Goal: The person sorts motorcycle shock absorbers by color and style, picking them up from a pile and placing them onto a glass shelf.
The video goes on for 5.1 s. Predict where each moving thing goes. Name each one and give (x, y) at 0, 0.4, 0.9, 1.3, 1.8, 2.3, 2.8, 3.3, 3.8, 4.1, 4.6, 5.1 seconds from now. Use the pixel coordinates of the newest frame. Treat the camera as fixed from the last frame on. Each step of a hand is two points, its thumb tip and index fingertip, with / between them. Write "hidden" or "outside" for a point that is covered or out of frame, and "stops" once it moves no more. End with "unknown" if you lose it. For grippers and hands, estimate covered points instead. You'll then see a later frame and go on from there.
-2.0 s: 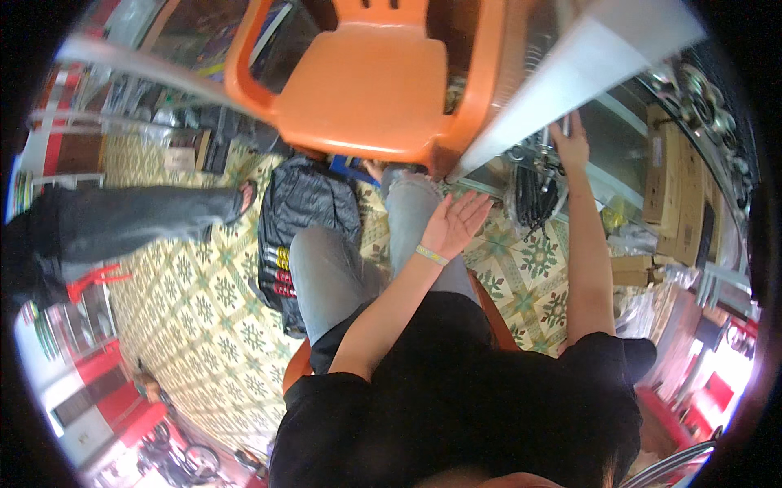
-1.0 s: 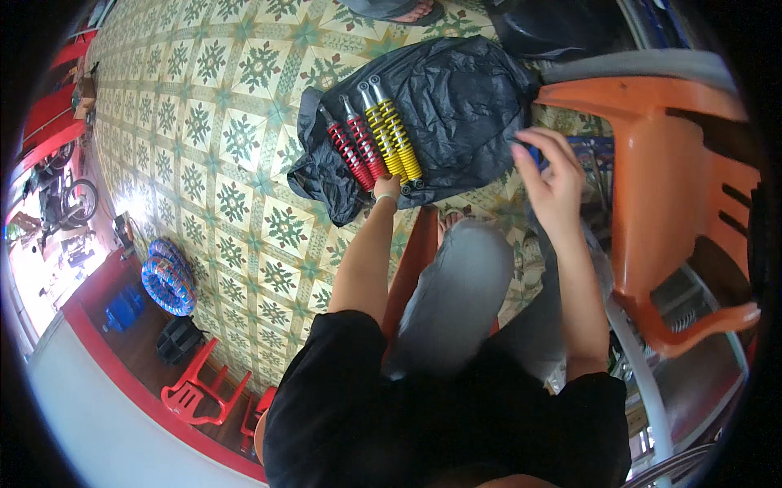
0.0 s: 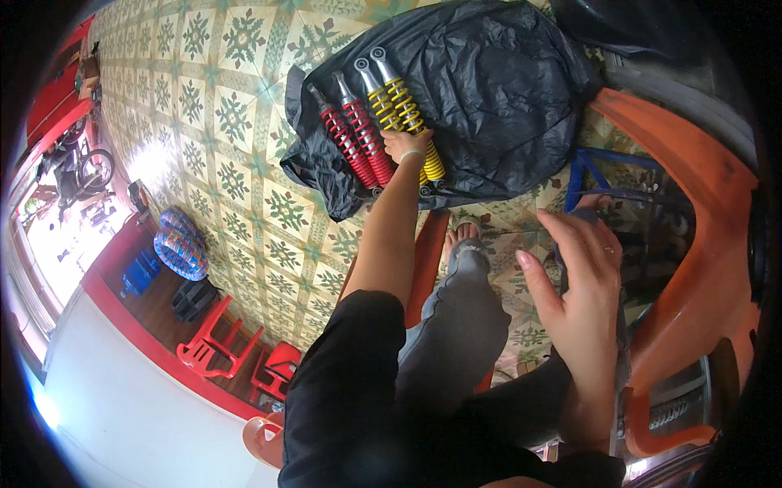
pair of yellow-spring shock absorbers: (404, 123) (406, 125) (447, 139) (662, 335) hidden outside outside outside outside outside (575, 477) (598, 466)
left hand: (430, 132)/(379, 131) (425, 134)/(377, 131) (443, 133)/(449, 130) (456, 163)/(510, 107) (366, 480)/(499, 418) outside (512, 479)/(526, 469) (530, 462)/(530, 455) (550, 449)/(547, 446) (570, 442)/(560, 444) (585, 424)/(583, 413) (563, 429)/(588, 423)
right hand: (532, 257)/(549, 217) (543, 247)/(559, 217) (492, 214)/(525, 182) (474, 268)/(525, 173) (506, 432)/(464, 369) outside/(463, 469) (467, 476)/(484, 459) (478, 468)/(496, 450) (500, 469)/(517, 449) (510, 460)/(525, 444) (545, 443)/(558, 433) (577, 431)/(588, 423)

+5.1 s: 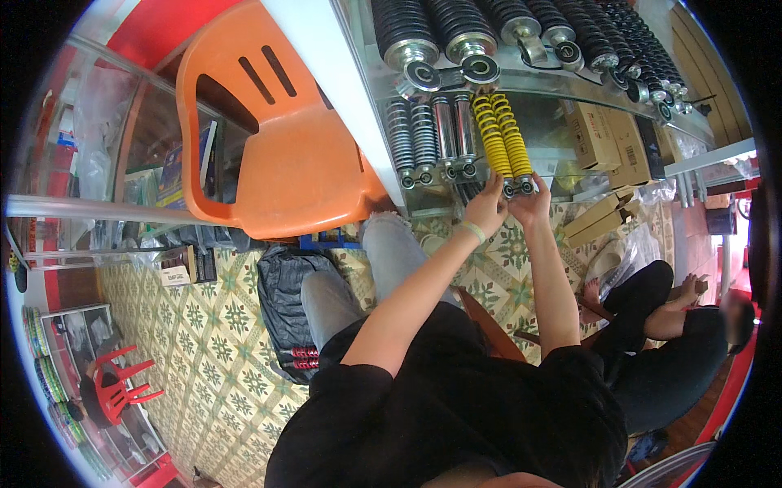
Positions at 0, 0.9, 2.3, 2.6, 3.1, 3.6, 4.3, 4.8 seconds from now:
pair of yellow-spring shock absorbers: (501, 134) (500, 123) (494, 120) stops
pair of red-spring shock absorbers: (305, 359) (305, 359) (305, 359) (305, 359) (305, 359) (305, 359) (308, 365) (282, 356)
left hand: (509, 208)/(498, 174) (508, 199)/(494, 161) (277, 341)/(253, 341) (289, 383)/(277, 388) (310, 370)/(314, 368) (365, 344)/(367, 348) (366, 352)/(370, 349) (342, 336)/(351, 336)
right hand: (535, 174)/(517, 165) (525, 147)/(513, 152) (501, 177)/(520, 170) (412, 230)/(418, 209) (329, 276)/(330, 269) (322, 247)/(325, 237) (312, 256)/(316, 252) (310, 263)/(315, 259)

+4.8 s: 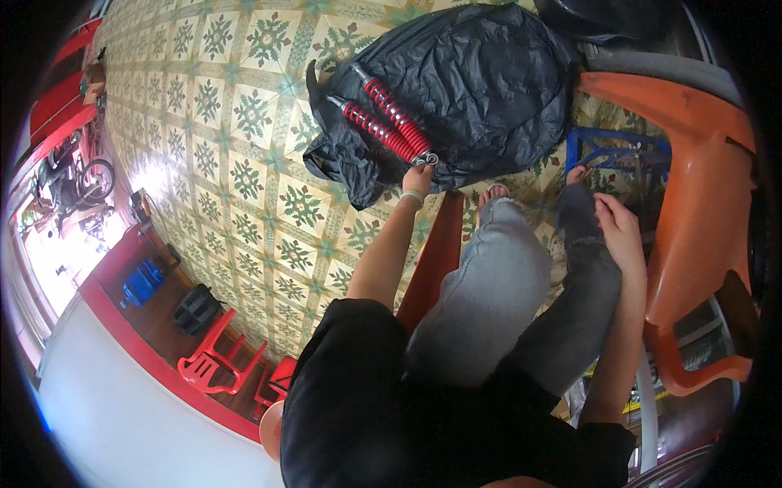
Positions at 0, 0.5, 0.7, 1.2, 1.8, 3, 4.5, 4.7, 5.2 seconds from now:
pair of red-spring shock absorbers: (385, 123) (418, 96) (440, 94) (485, 77) (661, 167) outside stops
left hand: (430, 165)/(430, 172) (451, 130)/(451, 143) (455, 145)/(453, 156) (483, 157)/(472, 168) (587, 287)/(571, 274) (600, 401)/(574, 420) (574, 403)/(555, 417) (580, 386)/(559, 410) (581, 402)/(566, 408)
right hand: (599, 204)/(597, 197) (499, 116)/(493, 141) (481, 106)/(467, 133) (461, 94)/(426, 100) (643, 138)/(589, 124) (524, 447)/(538, 433) (478, 450)/(515, 440) (483, 458)/(513, 442) (504, 476)/(526, 453)

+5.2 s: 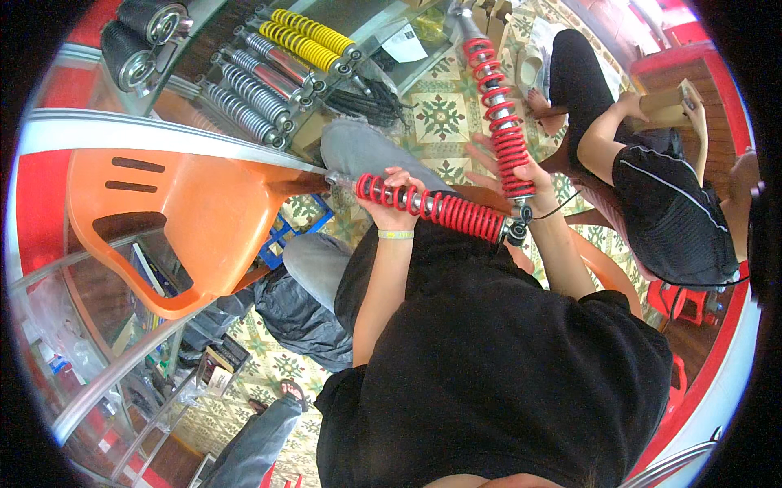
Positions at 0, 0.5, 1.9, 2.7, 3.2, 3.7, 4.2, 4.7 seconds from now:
pair of red-spring shock absorbers: (467, 167) (426, 194) (434, 174) (404, 198) (418, 173) (416, 91) (414, 59) (387, 43)
left hand: (353, 185)/(384, 171) (353, 183)/(406, 152) (307, 198)/(351, 181) (316, 178)/(376, 134) (346, 137)/(413, 116) (344, 64)/(404, 54) (365, 37)/(399, 33) (387, 61)/(401, 60)
right hand: (519, 169)/(488, 129) (477, 230)/(449, 167) (488, 175)/(465, 147) (471, 216)/(420, 189) (464, 186)/(426, 186) (461, 99)/(443, 104) (459, 55)/(430, 61) (422, 43)/(412, 47)

